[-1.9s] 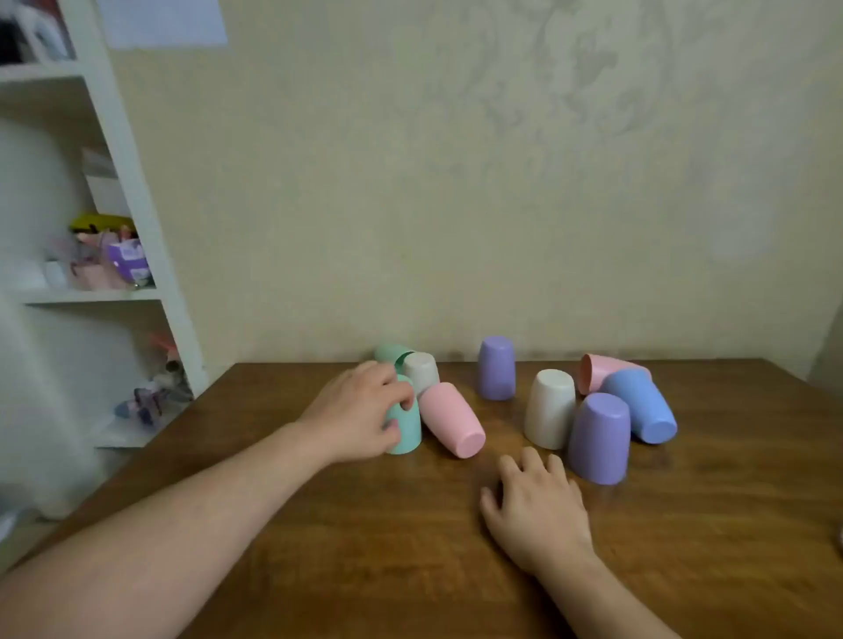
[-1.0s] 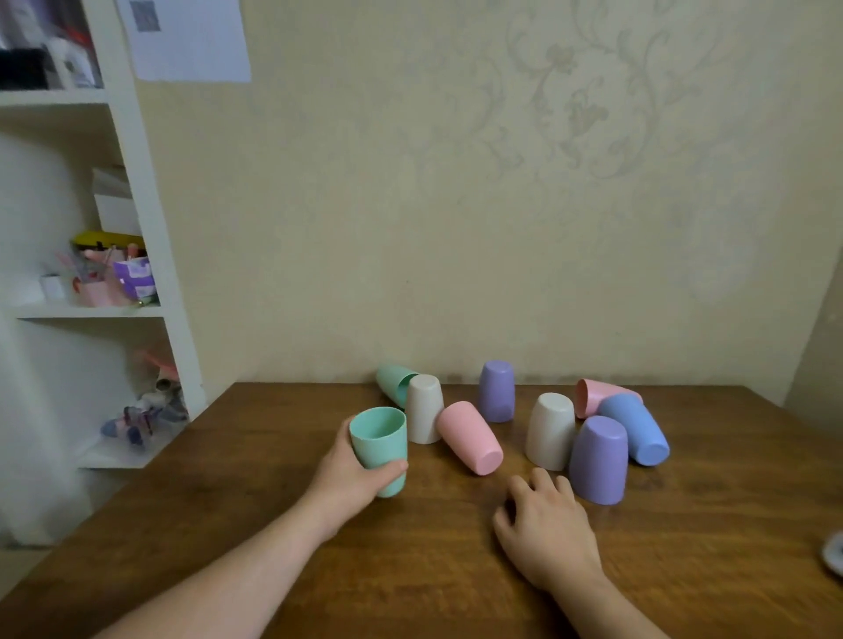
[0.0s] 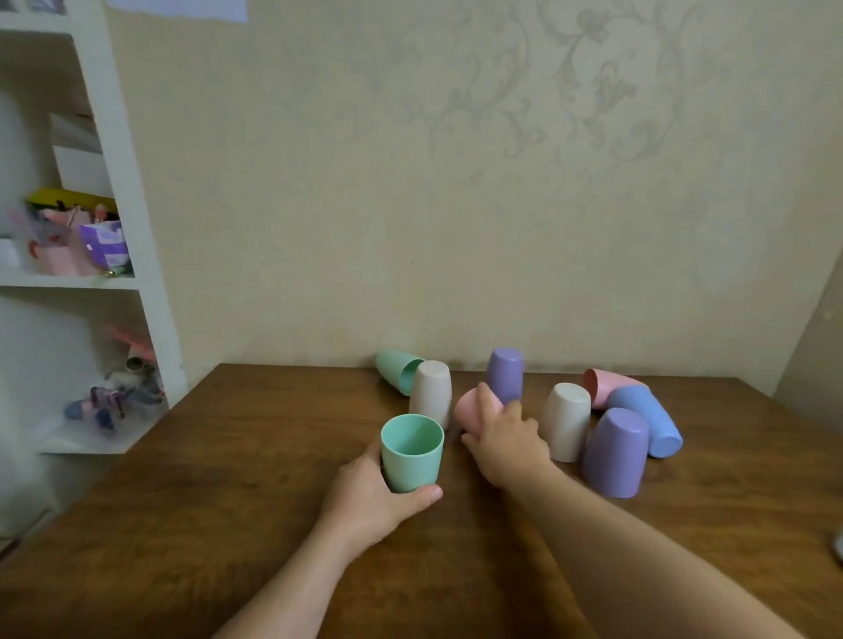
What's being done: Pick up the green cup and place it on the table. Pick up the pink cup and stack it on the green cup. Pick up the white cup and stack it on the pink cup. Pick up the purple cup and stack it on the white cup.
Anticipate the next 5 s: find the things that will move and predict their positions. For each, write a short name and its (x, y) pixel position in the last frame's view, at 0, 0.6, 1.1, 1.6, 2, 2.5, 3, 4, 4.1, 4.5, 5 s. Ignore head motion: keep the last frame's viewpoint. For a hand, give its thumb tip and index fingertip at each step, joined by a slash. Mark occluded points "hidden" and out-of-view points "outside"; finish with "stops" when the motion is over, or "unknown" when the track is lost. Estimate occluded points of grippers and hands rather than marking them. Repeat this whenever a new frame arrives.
mint green cup: (412, 456) (410, 457) (400, 474) (402, 469) (398, 452) (395, 451) (398, 451) (411, 459) (411, 460) (436, 465) (487, 482)
pink cup: (474, 411) (466, 362) (416, 422) (414, 418) (500, 442) stops
white cup: (431, 391) (431, 391) (431, 391) (431, 391) (431, 391) (443, 412) (465, 445) (423, 386) (422, 387) (503, 403) (503, 403)
purple cup: (616, 452) (616, 452) (616, 452) (616, 452) (616, 452) (616, 452) (616, 452) (616, 452) (616, 452) (616, 452) (612, 476)
left hand: (441, 491)/(403, 444) (442, 493)/(409, 451) (444, 496)/(415, 444) (441, 498)/(422, 438) (432, 471)/(395, 420) (425, 469)/(390, 424) (433, 476)/(377, 410) (450, 458)/(416, 417) (449, 458)/(417, 417) (477, 464)/(429, 417) (532, 488)/(477, 435)
right hand: (462, 432)/(483, 385) (449, 360)/(498, 325) (393, 453)/(430, 382) (399, 451)/(424, 378) (468, 374)/(458, 330) (467, 415)/(435, 381) (460, 482)/(479, 426) (393, 413)/(441, 353) (393, 413)/(441, 353) (474, 440)/(506, 344) (612, 474)/(613, 432)

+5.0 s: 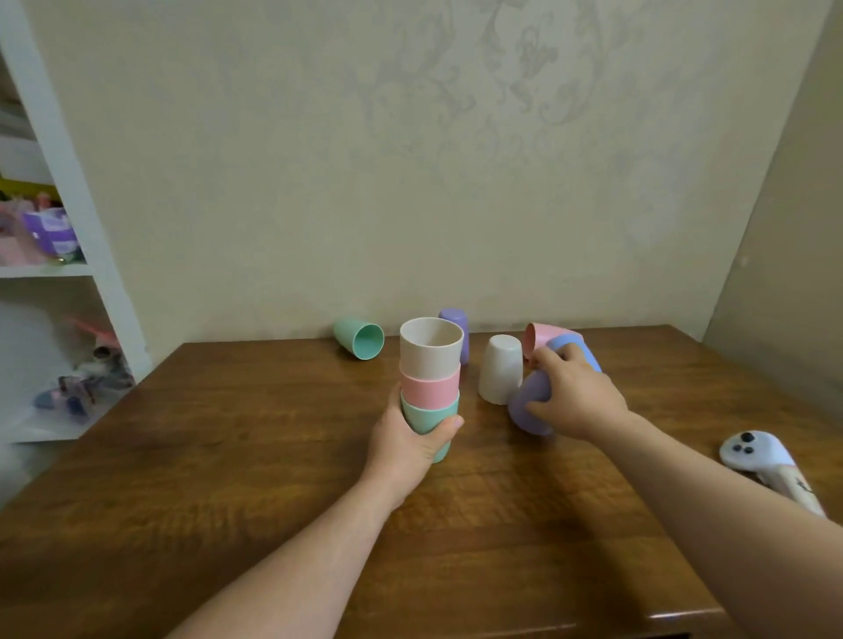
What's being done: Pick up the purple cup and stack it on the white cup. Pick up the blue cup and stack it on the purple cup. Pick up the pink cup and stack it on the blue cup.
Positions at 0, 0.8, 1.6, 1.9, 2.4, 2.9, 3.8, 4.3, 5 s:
mint green cup: (429, 422) (435, 440) (414, 422) stops
purple cup: (531, 403) (490, 256) (435, 312) (407, 316) stops
blue cup: (576, 348) (576, 348) (576, 348) (570, 350) (561, 353) (562, 394) (406, 242) (399, 272) (409, 274)
pink cup: (543, 339) (543, 339) (543, 339) (543, 339) (543, 339) (543, 339) (543, 339) (543, 339) (557, 390)
left hand: (461, 419)/(416, 380) (463, 405)/(425, 363) (467, 394)/(445, 360) (480, 381)/(437, 351) (473, 381)/(435, 349) (469, 394)/(430, 361) (445, 329)/(399, 298) (438, 336)/(417, 308) (438, 337)/(409, 318)
right hand: (533, 403)/(536, 368) (469, 254)/(501, 215) (414, 339)/(453, 278) (537, 324)/(557, 295) (562, 363)/(573, 335) (543, 411)/(573, 367) (384, 258)/(420, 207) (392, 318)/(433, 245) (576, 410)/(547, 360)

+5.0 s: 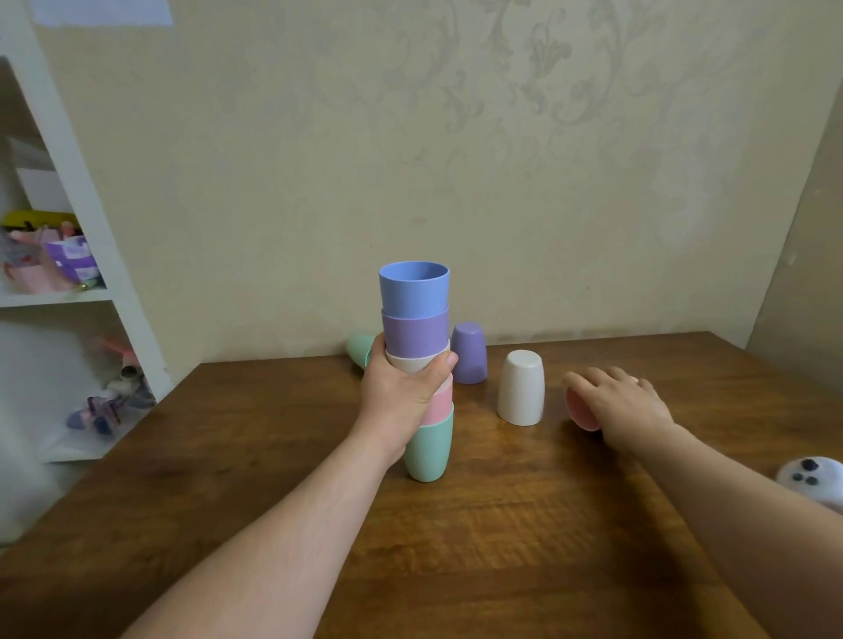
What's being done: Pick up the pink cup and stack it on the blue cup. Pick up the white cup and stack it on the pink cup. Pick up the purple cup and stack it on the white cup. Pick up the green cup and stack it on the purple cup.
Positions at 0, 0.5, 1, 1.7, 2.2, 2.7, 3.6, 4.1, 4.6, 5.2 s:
pink cup: (584, 408) (587, 385) (401, 197) (403, 250) (382, 244) stops
white cup: (522, 387) (522, 387) (522, 387) (522, 387) (511, 398) (519, 397) (410, 96) (357, 148) (367, 179) (386, 191)
left hand: (449, 358)/(418, 338) (456, 359)/(417, 335) (455, 364)/(413, 331) (453, 351)/(422, 333) (459, 353)/(417, 322) (457, 352)/(421, 321) (451, 363)/(414, 328) (451, 362)/(409, 327) (447, 349)/(409, 323) (441, 331)/(404, 312)
right hand: (606, 431)/(570, 377) (561, 379)/(601, 358) (372, 200)/(422, 159) (390, 260)/(432, 234) (541, 414)/(491, 362) (542, 413)/(535, 366) (415, 140)/(488, 90) (370, 211)/(416, 141) (369, 231)/(411, 167) (394, 225)/(439, 170)

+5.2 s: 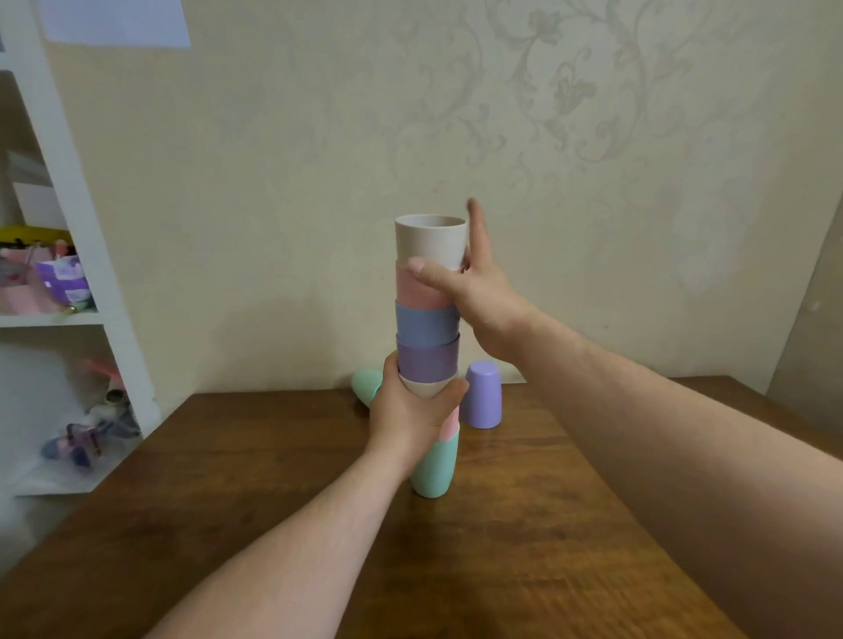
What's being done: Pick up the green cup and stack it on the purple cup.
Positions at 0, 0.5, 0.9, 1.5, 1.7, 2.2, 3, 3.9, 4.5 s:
mint green cup: (436, 468) (436, 468) (436, 468) (436, 468) (436, 468) (436, 468) (439, 474) (456, 453) (446, 465)
white cup: (431, 241) (413, 250) stops
purple cup: (482, 394) (475, 411) (504, 409) (520, 123) (467, 146) (419, 198) (453, 200) stops
mint green cup: (366, 386) (366, 386) (366, 386) (366, 386) (366, 386) (366, 386) (366, 386) (386, 407) (361, 30)
left hand: (463, 379)/(421, 355) (459, 383)/(422, 351) (463, 381)/(418, 349) (460, 427)/(421, 385) (458, 427)/(413, 383) (462, 423)/(413, 375) (468, 503)/(440, 429) (378, 431)/(391, 378) outside
right hand: (420, 267)/(467, 207) (495, 407)/(464, 377) (495, 440)/(527, 411) (491, 119)/(566, 88) (434, 144)/(495, 104) (380, 230)/(436, 170) (420, 456)/(446, 408) (433, 458)/(469, 398) (417, 488)/(465, 420)

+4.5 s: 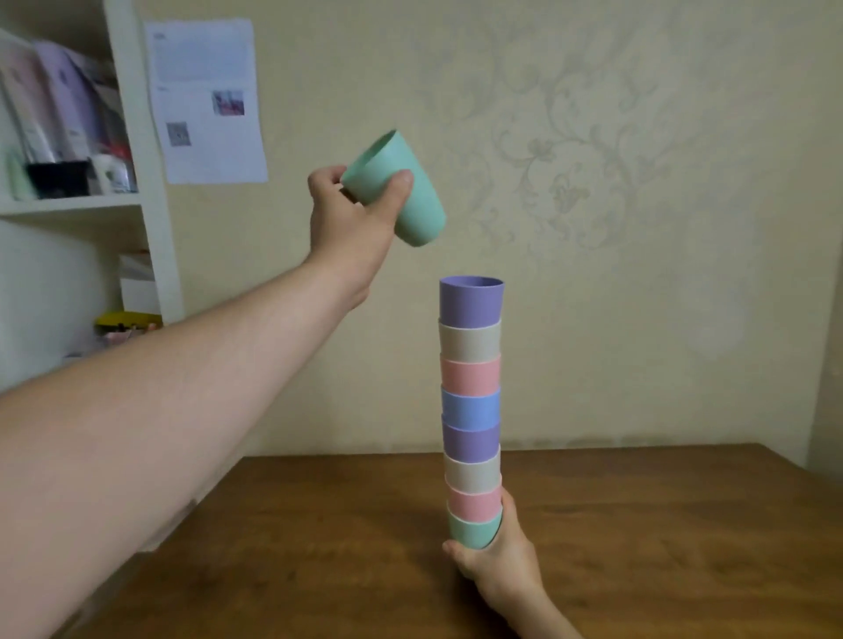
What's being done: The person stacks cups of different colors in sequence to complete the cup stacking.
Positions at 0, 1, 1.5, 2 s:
mint green cup: (474, 532) (474, 536) (462, 502) (458, 474)
mint green cup: (396, 188) (462, 261) stops
left hand: (407, 177)/(359, 177) (503, 336)/(436, 286) (480, 504)/(452, 459) (478, 471)/(445, 433)
right hand: (443, 548)/(487, 484) (438, 557)/(477, 484) (454, 527)/(467, 486) (452, 490)/(457, 458)

